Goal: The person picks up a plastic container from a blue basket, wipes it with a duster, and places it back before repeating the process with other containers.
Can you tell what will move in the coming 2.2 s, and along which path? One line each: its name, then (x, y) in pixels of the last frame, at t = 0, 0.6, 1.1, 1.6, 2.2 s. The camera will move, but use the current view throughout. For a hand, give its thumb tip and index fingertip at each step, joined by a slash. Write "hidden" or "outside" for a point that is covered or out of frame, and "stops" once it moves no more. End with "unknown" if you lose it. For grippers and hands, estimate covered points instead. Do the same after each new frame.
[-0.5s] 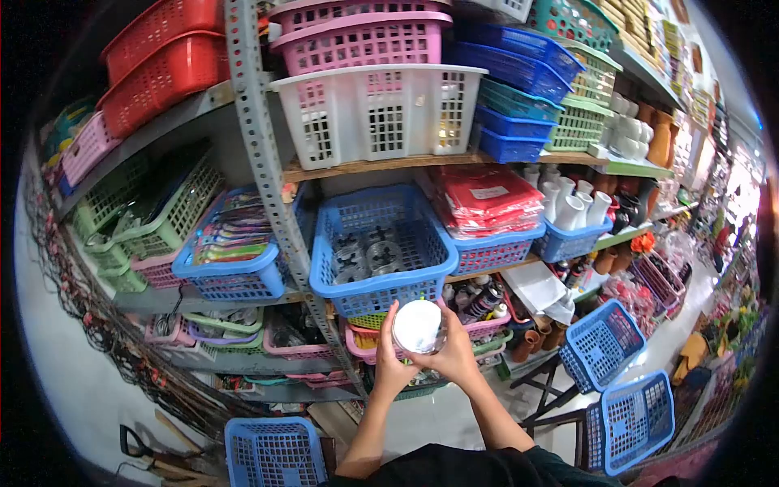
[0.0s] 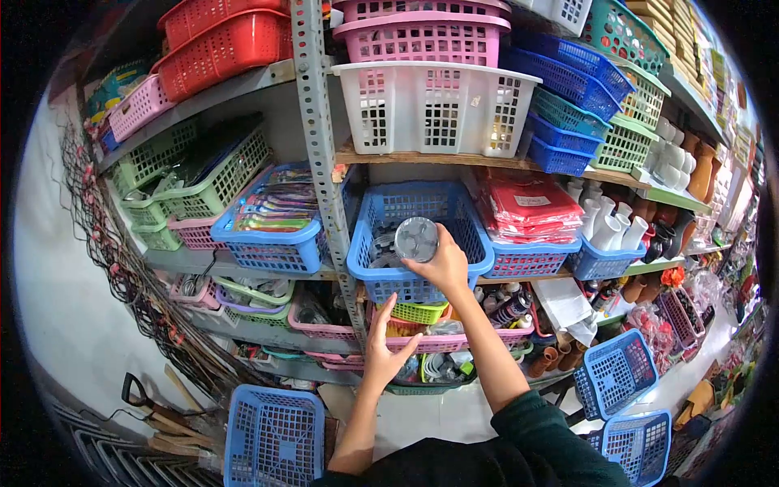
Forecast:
clear round plastic container: (416, 240) (422, 260) (432, 281) (474, 270) (467, 288)
large blue plastic basket: (420, 240) (422, 250) (427, 256) stops
left hand: (418, 337)/(393, 298) (395, 326)/(381, 303) (397, 328)/(388, 320) (397, 333)/(388, 329) (394, 326)/(383, 323)
right hand: (406, 263)/(440, 226) (409, 284)/(450, 243) (421, 305)/(460, 261) (478, 294)/(478, 248) (474, 303)/(468, 281)

